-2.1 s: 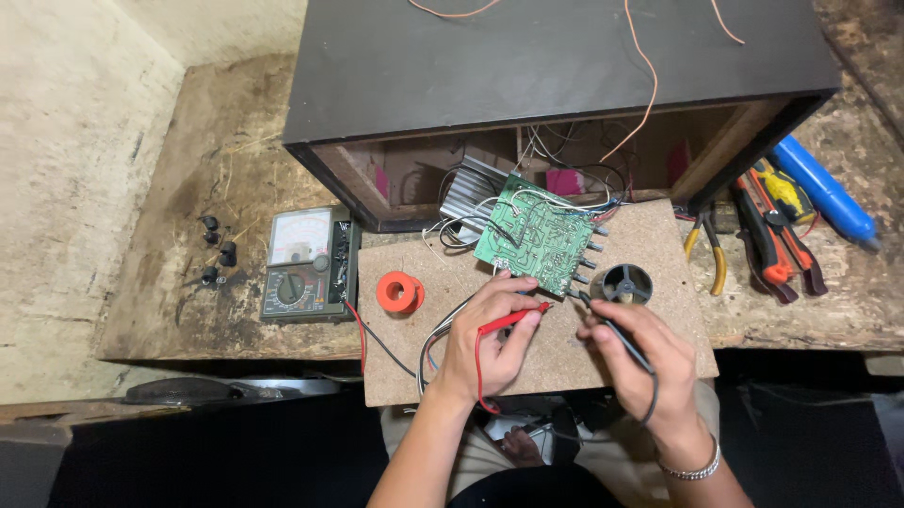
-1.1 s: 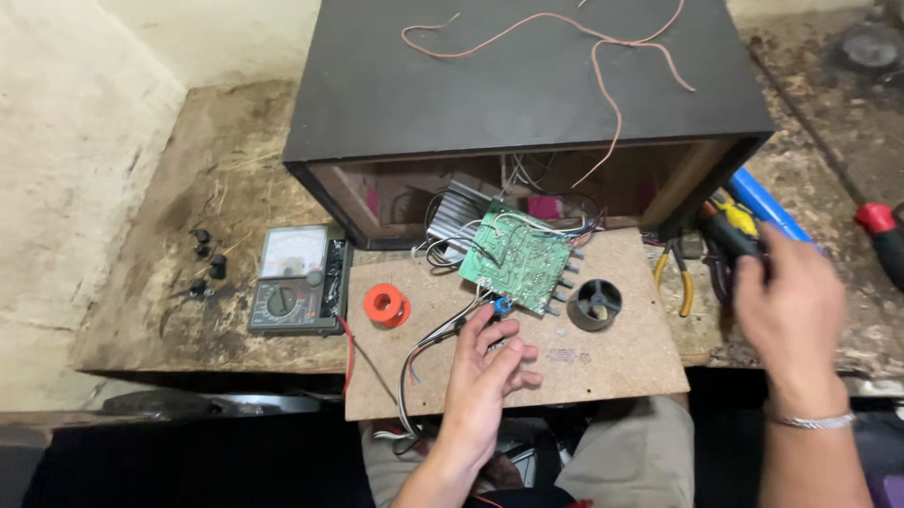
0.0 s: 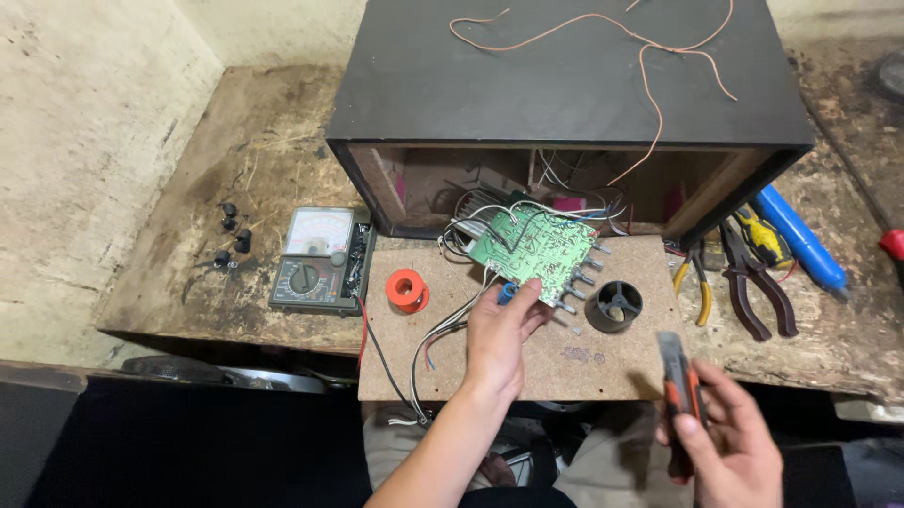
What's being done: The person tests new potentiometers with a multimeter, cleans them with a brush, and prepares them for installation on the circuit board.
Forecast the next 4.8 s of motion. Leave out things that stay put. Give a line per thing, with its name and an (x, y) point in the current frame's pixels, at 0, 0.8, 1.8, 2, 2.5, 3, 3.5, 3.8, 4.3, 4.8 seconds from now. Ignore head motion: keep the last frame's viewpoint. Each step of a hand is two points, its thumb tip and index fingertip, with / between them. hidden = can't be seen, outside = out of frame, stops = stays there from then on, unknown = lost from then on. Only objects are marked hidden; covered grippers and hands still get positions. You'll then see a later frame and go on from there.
green circuit board with heatsink: (534, 251) (578, 242) (580, 240) (580, 240) (580, 237) (554, 237) (531, 244) stops
orange and black utility knife: (682, 409) (684, 336) (678, 349) (681, 351) (677, 353) (652, 356) (612, 362) stops
left hand: (537, 283)/(519, 272) (581, 290)/(532, 302) (587, 285)/(586, 276) (583, 289)/(547, 302) (586, 284)/(584, 272) (558, 280)/(557, 269) (536, 284)/(529, 271) (539, 286)/(533, 280) (539, 285)/(536, 266) (535, 286)/(531, 273)
right hand: (681, 419)/(704, 368) (645, 339)/(640, 314) (629, 323)/(634, 315) (630, 323)/(635, 315) (626, 326)/(634, 318) (595, 334)/(601, 317) (569, 333)/(567, 311) stops

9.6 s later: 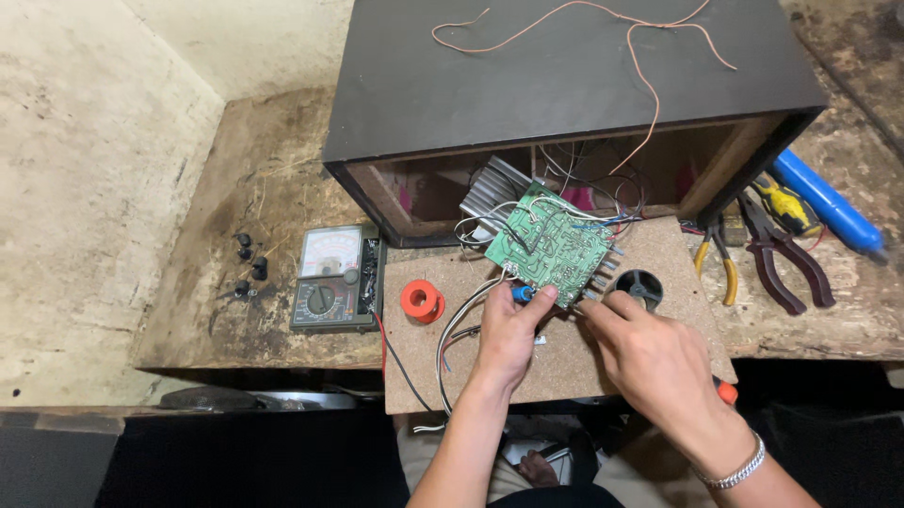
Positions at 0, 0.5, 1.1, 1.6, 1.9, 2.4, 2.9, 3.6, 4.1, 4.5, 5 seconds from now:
orange and black utility knife: (651, 353) (631, 366) (618, 380) (621, 379) (620, 380) (618, 384) stops
right hand: (588, 333)/(580, 302) (591, 324)/(591, 311) (587, 324)/(597, 329) (585, 328)/(599, 336) (585, 327)/(600, 335) (585, 326)/(606, 340) (584, 323)/(601, 334) (586, 325)/(601, 333) (585, 322)/(594, 322) (585, 325)/(599, 336) (586, 324)/(597, 329)

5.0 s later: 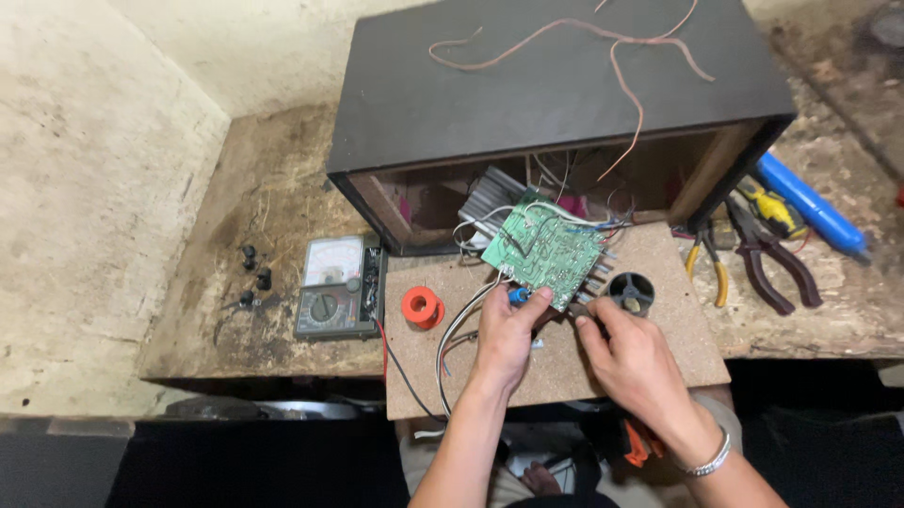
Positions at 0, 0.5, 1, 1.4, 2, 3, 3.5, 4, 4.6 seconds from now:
green circuit board with heatsink: (544, 251) (526, 252) (525, 251) (525, 250) (528, 250) (536, 269) stops
orange and black utility knife: (607, 384) (599, 377) (594, 371) (598, 372) (597, 369) (826, 272) (812, 246) (775, 243) (768, 240)
left hand: (552, 289)/(548, 273) (527, 282)/(514, 266) (529, 284)/(519, 269) (531, 285)/(521, 271) (530, 283)/(520, 269) (517, 376)/(494, 328) (495, 423)/(495, 400) (516, 336)/(506, 323) (523, 330)/(514, 316)
right hand: (581, 324)/(591, 328) (565, 312)/(569, 312) (559, 311)/(560, 308) (560, 313)/(563, 313) (563, 307)/(566, 305) outside/(858, 235) (768, 258)/(824, 232) (744, 265)/(788, 230) (746, 269)/(815, 225)

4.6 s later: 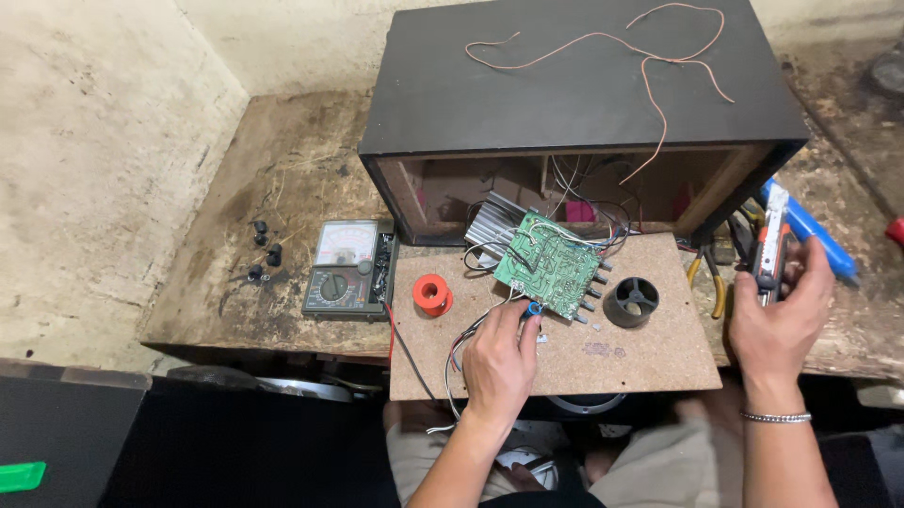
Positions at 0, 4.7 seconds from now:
orange and black utility knife: (770, 251) (739, 259)
orange solder spool: (432, 295) (562, 400)
left hand: (535, 318)/(527, 303) (575, 382)/(565, 383)
right hand: (746, 278)/(815, 240) outside/(898, 361)

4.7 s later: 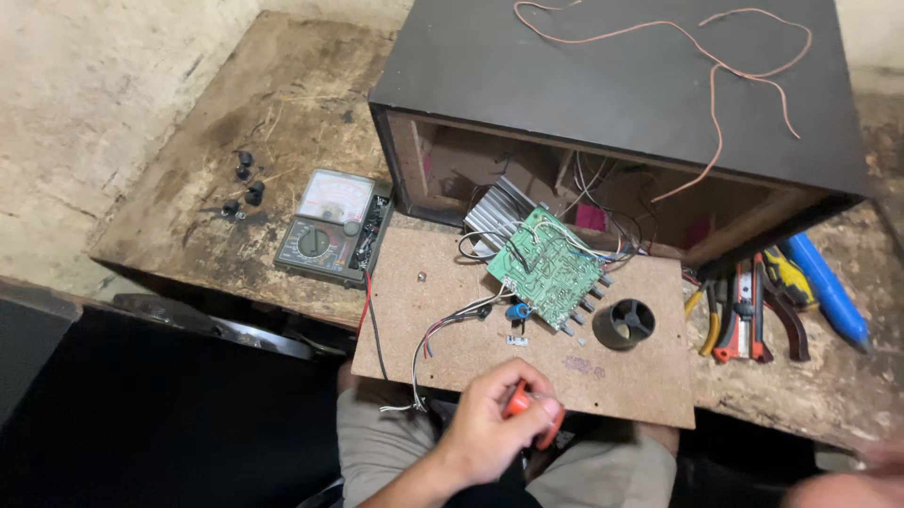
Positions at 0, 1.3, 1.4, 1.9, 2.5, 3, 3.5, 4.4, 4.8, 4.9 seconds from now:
orange solder spool: (534, 415) (561, 463) (542, 422) (530, 348) (531, 348) (530, 350) (525, 351) (409, 275) (391, 281) (391, 281)
orange-handled soldering iron: hidden (683, 412) (693, 422) (639, 430) (637, 423) (639, 429) (636, 427) (896, 264) hidden hidden
blue desoldering pump: (828, 289) (828, 289) (828, 289) (828, 289) (828, 289) (828, 289) (828, 289) (828, 289) (771, 373) (753, 400)
left hand: (556, 406)/(545, 404) (603, 464)/(595, 466) (567, 409)/(572, 412) (555, 336)/(557, 326) (555, 336)/(559, 327) (553, 339)/(557, 334) (547, 335)/(552, 329) (426, 317)/(391, 272) (616, 442)/(612, 397) outside/(701, 400)
right hand: (877, 498)/(871, 440) (644, 451)/(649, 448) (639, 488)/(671, 452) (651, 474)/(654, 442) (649, 465)/(651, 434) (653, 472)/(653, 441) (650, 471)/(651, 439) (841, 318)/(869, 266) (701, 444)/(733, 435) unknown

